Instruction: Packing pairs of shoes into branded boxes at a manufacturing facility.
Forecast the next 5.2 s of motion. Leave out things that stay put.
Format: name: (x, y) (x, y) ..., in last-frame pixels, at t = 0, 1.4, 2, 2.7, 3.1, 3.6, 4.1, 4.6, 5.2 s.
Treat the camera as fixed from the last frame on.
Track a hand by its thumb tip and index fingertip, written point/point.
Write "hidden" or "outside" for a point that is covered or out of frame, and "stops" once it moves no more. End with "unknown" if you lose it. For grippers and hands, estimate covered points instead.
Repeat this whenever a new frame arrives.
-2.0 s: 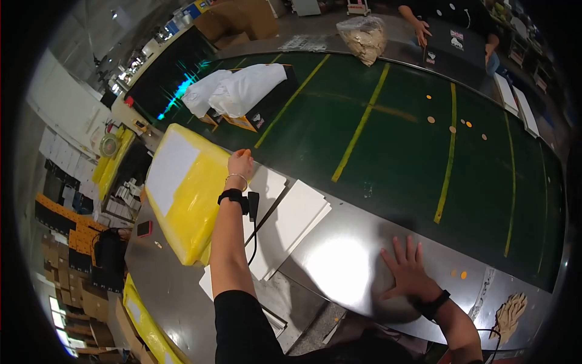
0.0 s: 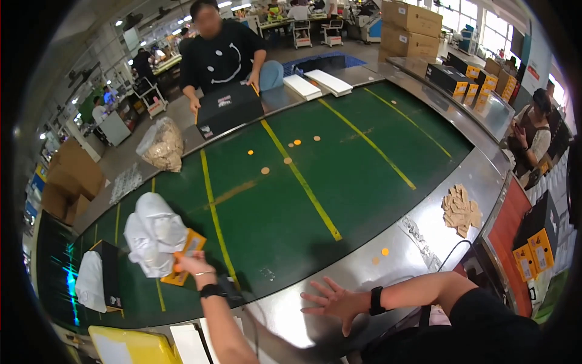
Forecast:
black and orange shoe box: (185, 256) (508, 271) (508, 271) (461, 324) (494, 295) (406, 264) (323, 232) (368, 222) (316, 294)
shoe wrapped in white tissue: (145, 246) (419, 272) (444, 248) stops
shoe wrapped in white tissue: (164, 223) (437, 250) (443, 236) stops
left hand: (173, 250)/(180, 253) (387, 277)/(362, 258) (282, 313)/(263, 302) outside/(266, 349) (412, 297)/(405, 272) (264, 305)/(262, 300) (261, 295)/(255, 285) (361, 300)/(359, 294) (351, 332)/(358, 326)
right hand: (350, 332)/(303, 310) (440, 246)/(414, 234) (439, 323)/(427, 289) (401, 327)/(379, 306) (485, 319)/(469, 273) (476, 214)/(468, 201) (440, 226)/(437, 189) (440, 193)/(435, 161) (419, 256)/(415, 227)

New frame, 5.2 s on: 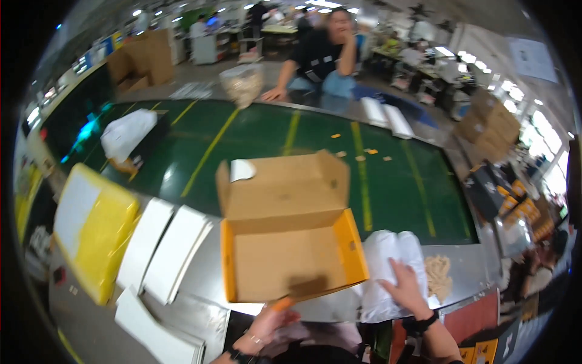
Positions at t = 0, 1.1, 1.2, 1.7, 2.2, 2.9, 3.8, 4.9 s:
black and orange shoe box: (289, 241) (300, 260) (296, 259) (313, 240) stops
shoe wrapped in white tissue: (380, 273) (388, 249) (357, 265) (327, 290) (307, 285) (302, 276) (309, 275) (317, 278)
white cardboard divider strip: (177, 253) (177, 253) (177, 253) (177, 253) (177, 253) (177, 253) (174, 247) (312, 257)
left hand: (286, 300)/(294, 304) (286, 314)/(295, 321) (288, 315)/(297, 321) (303, 330)/(304, 315) (308, 327)/(313, 320) (181, 276)/(164, 257) (170, 274)/(163, 273) (280, 270)/(275, 265)
right hand: (381, 285)/(393, 260) (415, 273)/(419, 221) (384, 290)/(377, 238) (344, 284)/(327, 267) (340, 320)/(334, 287) (335, 309)/(331, 290) (312, 302)/(310, 267) (357, 301)/(364, 276)

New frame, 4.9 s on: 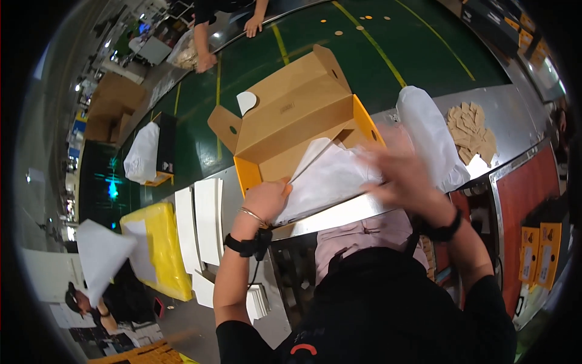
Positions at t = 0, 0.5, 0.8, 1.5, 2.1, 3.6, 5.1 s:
shoe wrapped in white tissue: (327, 180) (327, 180) (327, 180) (317, 183) (318, 185) (347, 174) (316, 197)
shoe wrapped in white tissue: (430, 136) (430, 136) (430, 136) (430, 136) (430, 136) (430, 136) (315, 135)
white cardboard divider strip: (314, 159) (313, 161) (231, 130) (206, 214) stops
white cardboard divider strip: (186, 229) (186, 229) (186, 229) (186, 229) (184, 225) (325, 141) (340, 150)
left hand: (288, 188)/(285, 184) (291, 189)/(290, 179) (215, 195)/(212, 190) (203, 240)/(184, 242) (198, 241)/(195, 244) (297, 173)/(287, 177) (287, 180)/(298, 129)
right hand: (369, 192)/(361, 160) (436, 161)/(436, 127) (376, 211)/(358, 174) (347, 210)/(329, 175) (338, 210)/(323, 180) (371, 192)/(374, 141) (322, 189)/(326, 168)

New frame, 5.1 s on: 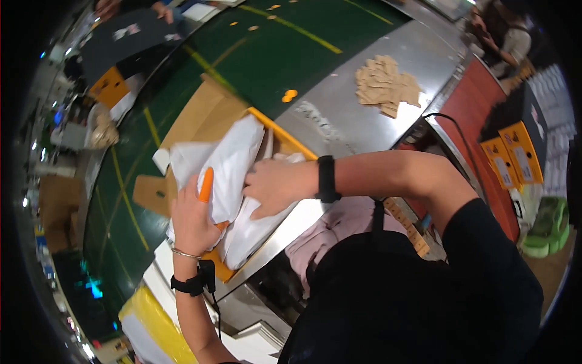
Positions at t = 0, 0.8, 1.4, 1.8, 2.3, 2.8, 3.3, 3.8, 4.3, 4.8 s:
black and orange shoe box: (218, 173) (218, 173) (233, 169) (231, 169) (239, 157) (209, 162) (258, 206) (252, 205) (260, 197) (265, 179)
shoe wrapped in white tissue: (259, 223) (269, 200) (269, 200) (269, 200) (269, 200) (269, 200) hidden hidden hidden hidden
shoe wrapped in white tissue: (226, 168) (232, 172) (219, 178) (219, 178) (219, 178) (219, 178) hidden hidden hidden hidden
small brown desiccant packet: hidden hidden (382, 65) (339, 63) (239, 198) (239, 198) hidden hidden hidden hidden
left hand: (224, 221)/(208, 169) (224, 229)/(211, 213) (217, 235)/(194, 227) (220, 234)/(195, 226) (218, 233)/(198, 228) (192, 232)/(162, 235) (200, 261)/(190, 253) (174, 255)/(165, 233) (204, 256)/(199, 241) (211, 265)/(203, 251)
right hand: (260, 214)/(256, 191) (379, 71)/(381, 62) (388, 67)/(390, 59) (349, 61)/(335, 48) (262, 56)/(265, 72) (250, 60)/(253, 48) (317, 167)/(305, 127) (292, 130)/(273, 107) (303, 167)/(296, 129) (333, 82)/(300, 69)

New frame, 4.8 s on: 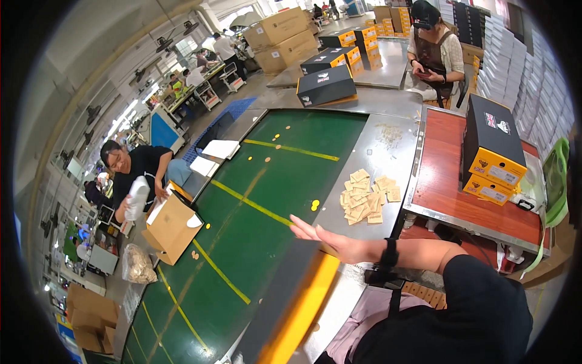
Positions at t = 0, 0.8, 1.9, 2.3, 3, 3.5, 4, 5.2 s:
black and orange shoe box: (289, 305) (245, 294) (270, 286) (269, 296) (284, 261) (365, 94) (370, 89) hidden
left hand: outside/(255, 362) (222, 335)/(225, 346) (238, 342)/(225, 337) (256, 344)/(242, 339) (287, 354)/(276, 353) (288, 352)/(275, 352) (289, 351)/(276, 350) (296, 344)/(281, 343)
right hand: (311, 233)/(292, 225) (274, 223)/(268, 218) (321, 214)/(314, 224) (312, 270)/(285, 244) (326, 252)/(285, 242) (380, 208)/(357, 186) (329, 324)/(315, 310) (339, 308)/(325, 297)

